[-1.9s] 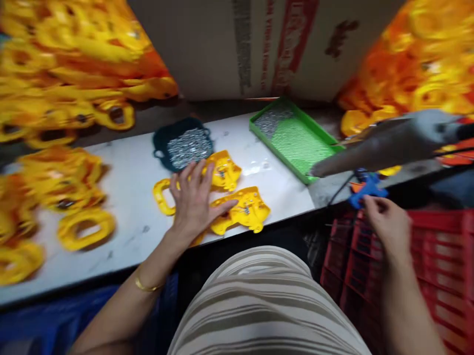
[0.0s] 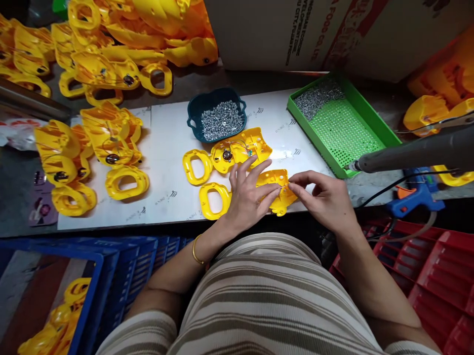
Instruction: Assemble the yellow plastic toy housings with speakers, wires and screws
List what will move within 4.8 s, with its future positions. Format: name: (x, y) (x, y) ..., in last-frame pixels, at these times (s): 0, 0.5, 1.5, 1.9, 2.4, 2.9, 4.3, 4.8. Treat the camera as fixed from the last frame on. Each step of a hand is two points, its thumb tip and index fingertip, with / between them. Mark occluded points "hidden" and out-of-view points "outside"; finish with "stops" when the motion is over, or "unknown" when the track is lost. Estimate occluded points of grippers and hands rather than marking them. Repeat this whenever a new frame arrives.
yellow toy housing with ring handle: (252, 195) (253, 195) (254, 193) (253, 194) (253, 194) (236, 211) (252, 200) (252, 200)
yellow toy housing with ring handle: (232, 154) (232, 154) (232, 154) (232, 154) (232, 154) (232, 154) (231, 158) (230, 163)
left hand: (277, 190)/(280, 190) (285, 192)/(288, 189) (283, 189)/(282, 193) (283, 187)/(283, 191) (283, 190)/(283, 194) (268, 208)/(272, 208) (221, 163)/(211, 147) (221, 166)/(223, 158)
right hand: (289, 186)/(287, 183) (291, 188)/(293, 192) (308, 186)/(300, 178) (296, 193)/(288, 182) (290, 188)/(282, 182) (272, 207)/(269, 199) (252, 149)/(245, 146) (225, 149)/(222, 142)

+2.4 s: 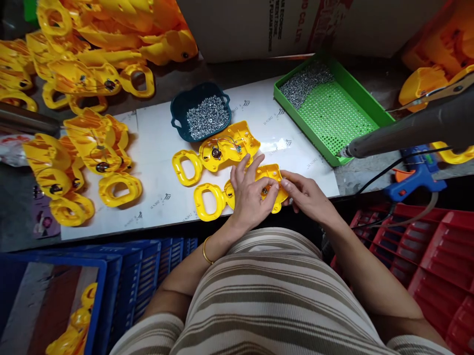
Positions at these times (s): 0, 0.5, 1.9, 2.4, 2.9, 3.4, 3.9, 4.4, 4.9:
yellow toy housing with ring handle: (246, 191) (231, 209) (246, 197) stops
yellow toy housing with ring handle: (221, 151) (221, 151) (221, 156) (221, 162) (225, 158) (229, 155) (228, 155) (228, 155) (225, 159)
left hand: (274, 185)/(275, 189) (259, 205)/(263, 204) (210, 162)/(199, 148) (211, 166)/(213, 157) (209, 164)/(208, 157) (254, 141)/(255, 141) (254, 142)/(254, 141) (252, 144)/(249, 150) (255, 147)/(251, 152)
right hand: (280, 182)/(274, 177) (261, 203)/(261, 195) (236, 146)/(229, 143) (213, 147)/(210, 141) (246, 139)/(252, 141) (255, 135)/(254, 136) (257, 134)/(256, 135) (268, 147)/(267, 142) (264, 155)/(259, 144)

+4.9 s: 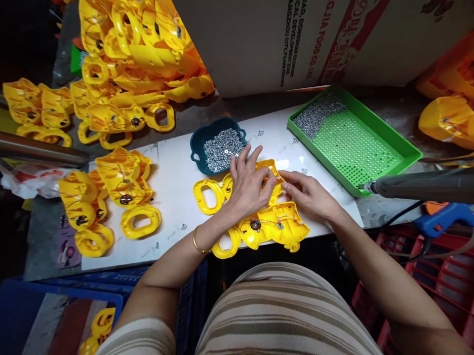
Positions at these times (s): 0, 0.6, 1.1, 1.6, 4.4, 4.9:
yellow toy housing with ring handle: (241, 187) (240, 192) (234, 197) (238, 248) hidden hidden
yellow toy housing with ring handle: (130, 190) (130, 190) (130, 190) (130, 190) (130, 190) (136, 200)
left hand: (273, 177)/(268, 182) (269, 179)/(268, 181) (265, 181)/(265, 181) (275, 217)/(274, 202) unknown
right hand: (282, 186)/(275, 172) (267, 173)/(269, 175) (264, 175)/(258, 168) (270, 215)/(259, 203) unknown

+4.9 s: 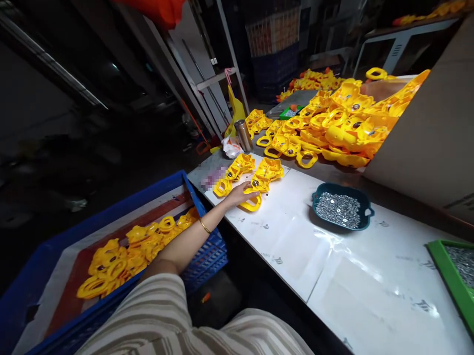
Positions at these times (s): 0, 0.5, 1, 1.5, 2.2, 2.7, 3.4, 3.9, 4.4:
yellow toy housing with ring handle: (259, 183) (269, 198) (335, 261) (396, 311) (397, 313) (403, 315) stops
yellow toy housing with ring handle: hidden (261, 203) (308, 241) (321, 255) (340, 266) stops
small round speaker with wires: (256, 183) (261, 202) (322, 267) (384, 310) (388, 311) (398, 324) (418, 348) (429, 338) (431, 334)
left hand: (260, 196)/(254, 183) (268, 214)/(265, 203) (300, 261)/(310, 255) (312, 272)/(308, 249) (356, 300)/(363, 286) (410, 333)/(404, 310) (442, 348)/(432, 332) (441, 331)/(416, 314) (433, 319)/(411, 312)

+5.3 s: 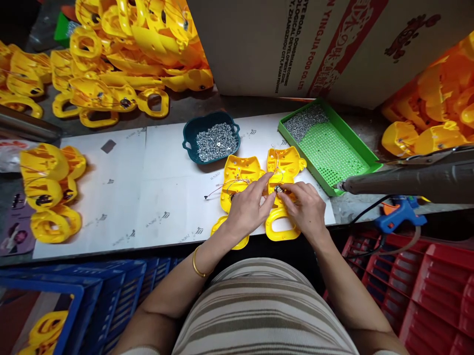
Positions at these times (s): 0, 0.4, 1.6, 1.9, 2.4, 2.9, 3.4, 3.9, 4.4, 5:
left hand: (272, 194)/(272, 175) (273, 197)/(272, 171) (276, 192)/(274, 170) (275, 196)/(271, 172) (162, 158)/(168, 150) (165, 158)/(177, 153) (194, 166)/(198, 158) (250, 190)/(251, 187) (251, 195)/(253, 190) (267, 207)/(268, 200)
right hand: (281, 193)/(280, 188) (281, 194)/(278, 187) (285, 192)/(282, 185) (300, 198)/(296, 188) unknown

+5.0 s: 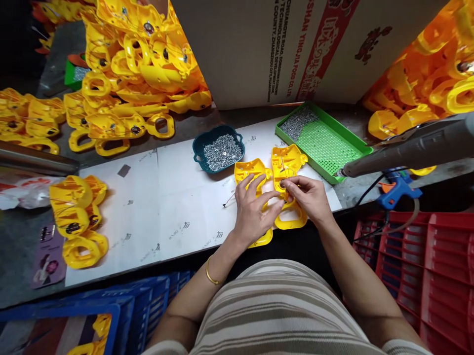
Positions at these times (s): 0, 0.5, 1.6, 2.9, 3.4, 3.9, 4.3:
left hand: (280, 202)/(279, 196) (275, 199)/(277, 195) (286, 231)/(287, 216) (288, 230)/(287, 224) (291, 231)/(289, 222) (228, 213)/(216, 198) (227, 215)/(218, 201)
right hand: (284, 183)/(283, 187) (281, 199)/(279, 193) (292, 195)/(292, 194) (293, 210)/(286, 199) (297, 208)/(292, 193) (276, 212)/(272, 207) (280, 216)/(279, 212)

